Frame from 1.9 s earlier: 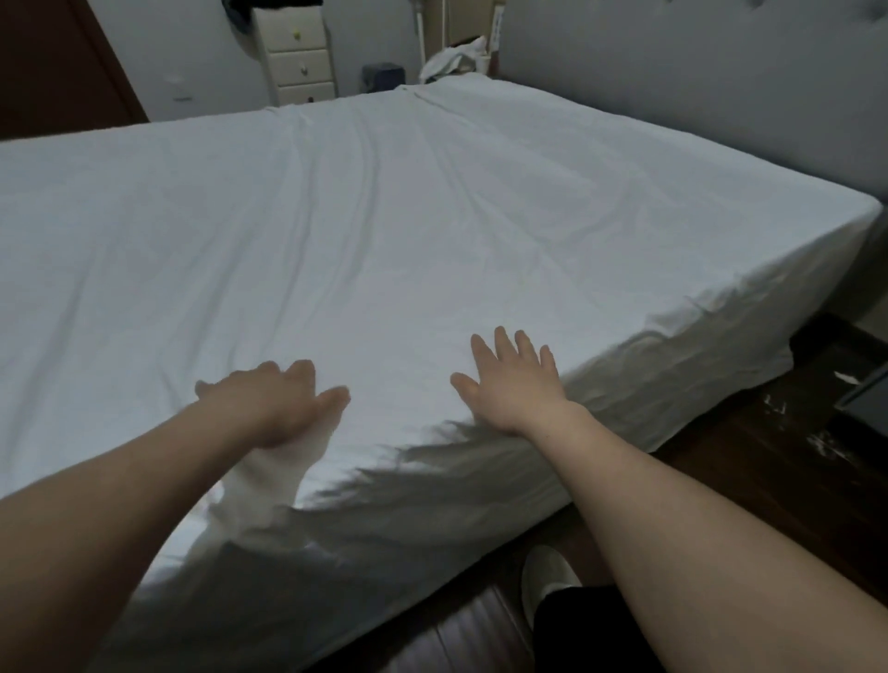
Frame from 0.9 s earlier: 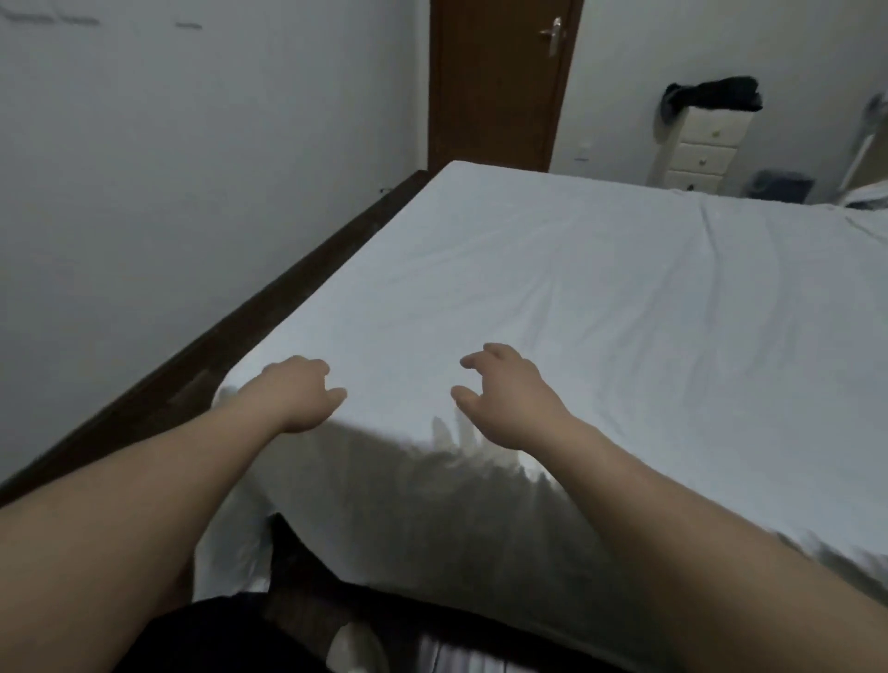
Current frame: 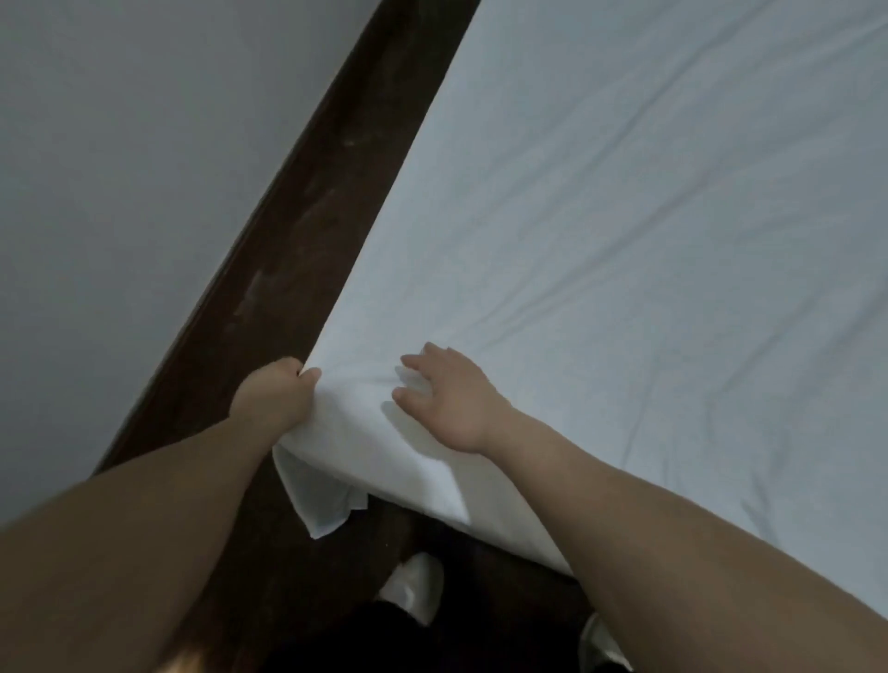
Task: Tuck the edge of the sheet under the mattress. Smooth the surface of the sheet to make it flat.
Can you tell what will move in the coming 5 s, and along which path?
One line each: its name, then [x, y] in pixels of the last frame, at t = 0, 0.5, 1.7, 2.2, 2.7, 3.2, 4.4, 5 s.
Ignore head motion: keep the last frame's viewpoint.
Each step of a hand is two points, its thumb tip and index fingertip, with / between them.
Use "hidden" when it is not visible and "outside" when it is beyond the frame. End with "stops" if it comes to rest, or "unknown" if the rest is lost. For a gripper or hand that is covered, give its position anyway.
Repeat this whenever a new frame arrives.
white bed sheet: [708, 180] [573, 183] outside outside outside outside outside outside
left hand: [313, 364]/[299, 381] [290, 371]/[270, 384] [336, 14]/[380, 45] outside outside outside outside outside
right hand: [393, 384]/[408, 356] [332, 378]/[395, 343] [522, 127]/[565, 180] outside outside outside outside outside

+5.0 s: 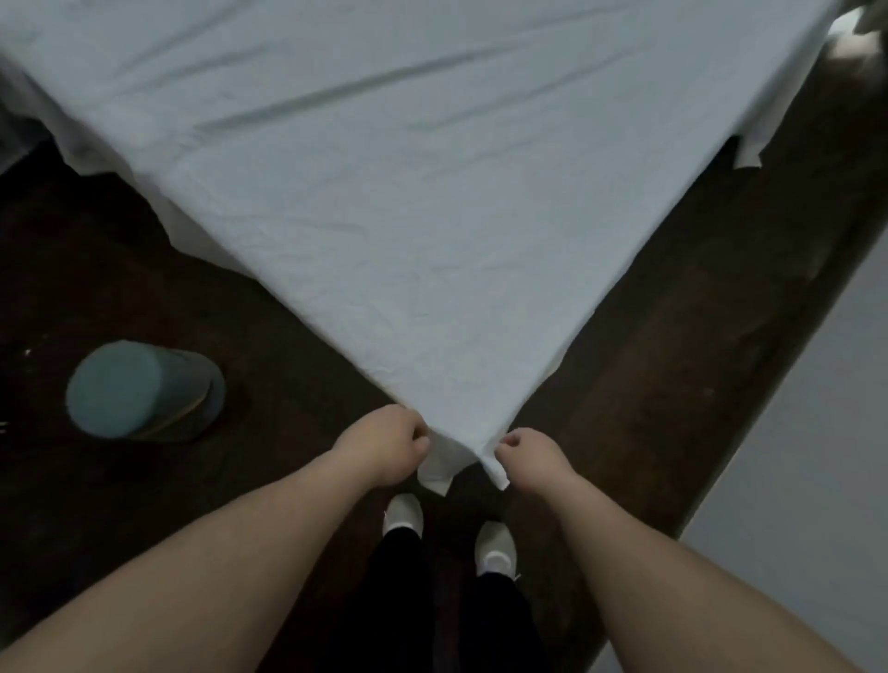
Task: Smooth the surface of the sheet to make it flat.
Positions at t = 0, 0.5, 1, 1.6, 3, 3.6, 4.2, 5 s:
white bed sheet: [430, 125] [444, 262] [460, 270] [456, 257] [425, 57] stops
left hand: [427, 439]/[424, 440] [444, 434]/[436, 448] [451, 457]/[450, 465] [450, 457]/[453, 463] outside outside outside outside
right hand: [505, 454]/[507, 473] [486, 437]/[494, 463] [503, 459]/[508, 475] [494, 449]/[494, 466] outside outside outside outside

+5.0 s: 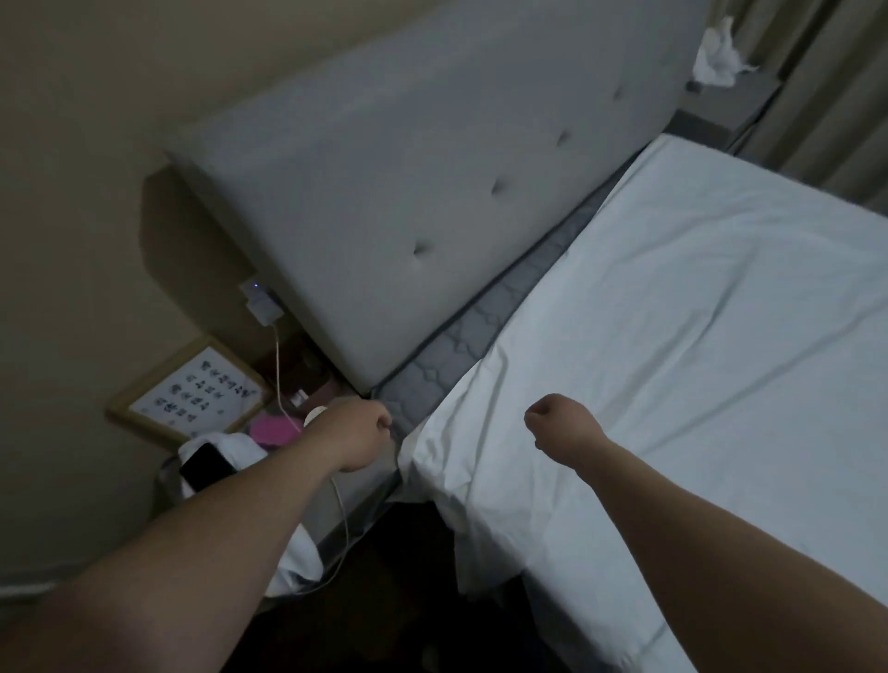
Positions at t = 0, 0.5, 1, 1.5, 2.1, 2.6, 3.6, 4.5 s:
white bed sheet: [721, 389] [721, 389] [507, 414] [504, 414] [510, 423] [490, 424] [493, 374] [501, 379]
left hand: [389, 428]/[390, 425] [369, 463]/[368, 468] [390, 477]/[394, 436] [393, 463]/[400, 433] [388, 471]/[394, 450] [404, 424]/[394, 414] [366, 392]/[358, 400] [359, 397]/[354, 404]
right hand: [545, 425]/[549, 423] [426, 460]/[426, 463] [394, 454]/[403, 451] [391, 458]/[396, 453] [394, 478]/[396, 474] [347, 463]/[356, 458] [403, 412]/[405, 395] [432, 393]/[440, 371]

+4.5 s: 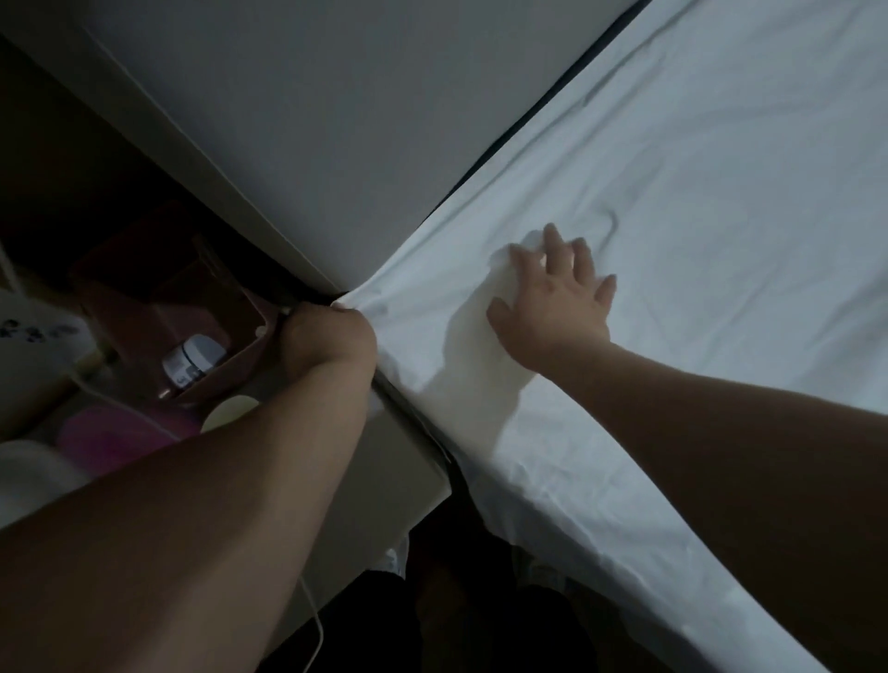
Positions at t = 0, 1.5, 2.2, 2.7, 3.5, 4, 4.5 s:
white bed sheet: [708, 278] outside outside outside outside outside outside
left hand: [327, 311]/[316, 324] [821, 531]/[835, 448] [864, 209]/[815, 183] [672, 36]/[663, 25] [704, 65]/[679, 5] [688, 62]/[639, 9] [662, 99]/[592, 58]
right hand: [499, 302]/[509, 250] outside outside [750, 134]/[782, 111] [738, 146]/[792, 97] [736, 149]/[790, 99] [731, 152]/[786, 103]

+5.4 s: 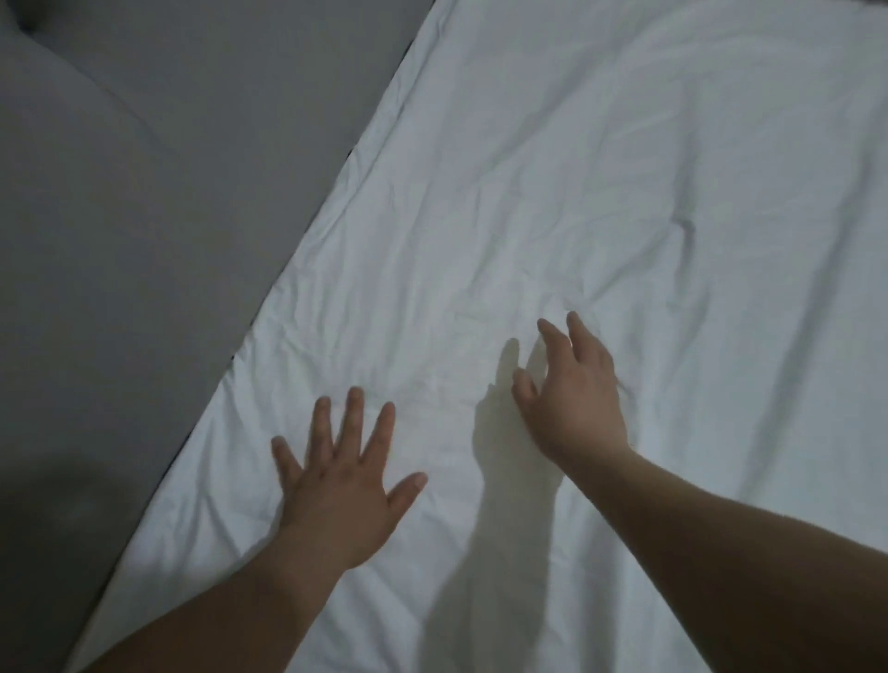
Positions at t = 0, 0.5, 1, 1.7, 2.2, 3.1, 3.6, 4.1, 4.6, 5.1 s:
white bed sheet: [652, 278] [813, 367] outside outside outside outside outside outside outside outside
left hand: [422, 468]/[383, 402] [472, 513]/[423, 420] [823, 642]/[715, 454] unknown
right hand: [521, 370]/[547, 323] [655, 543]/[682, 492] outside unknown

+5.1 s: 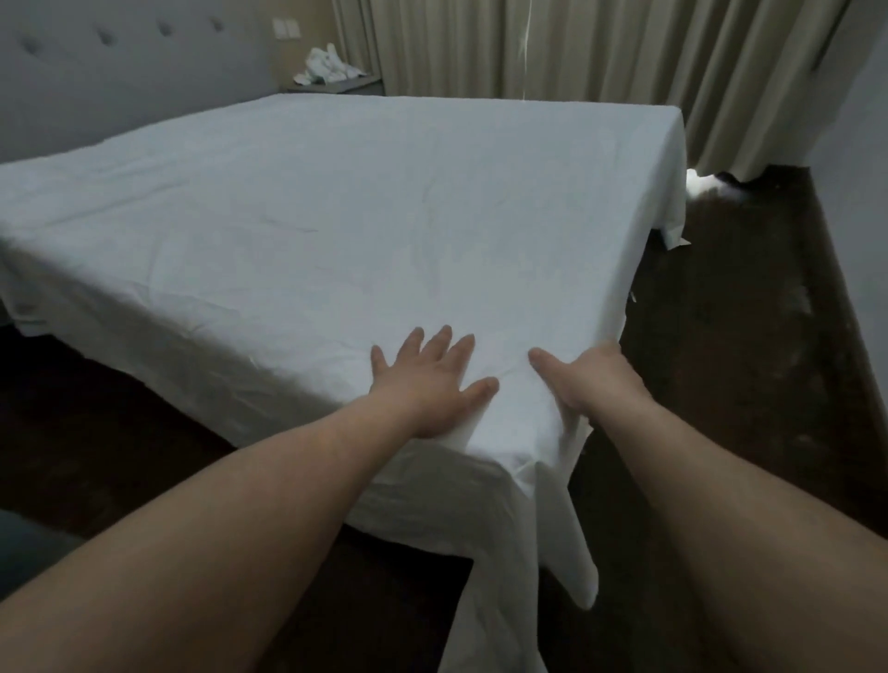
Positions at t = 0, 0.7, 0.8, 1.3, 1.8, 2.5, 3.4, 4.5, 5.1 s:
white bed sheet: [375, 208] [381, 221] [378, 217] [361, 236] [359, 265] [374, 267] [375, 271] [397, 268] [410, 277]
left hand: [492, 376]/[467, 335] [490, 391]/[467, 369] [475, 391]/[442, 366] [431, 428]/[425, 399] [429, 407]/[423, 412] [472, 408]/[443, 409] [503, 399]/[468, 358] [523, 412]/[485, 354] [514, 412]/[475, 357]
right hand: [531, 350]/[596, 365] [609, 371]/[605, 388] [601, 366]/[605, 392] [449, 354]/[465, 324] [453, 368]/[474, 330] [550, 371]/[582, 360] [571, 384]/[555, 370] [577, 383]/[561, 413] [571, 386]/[568, 425]

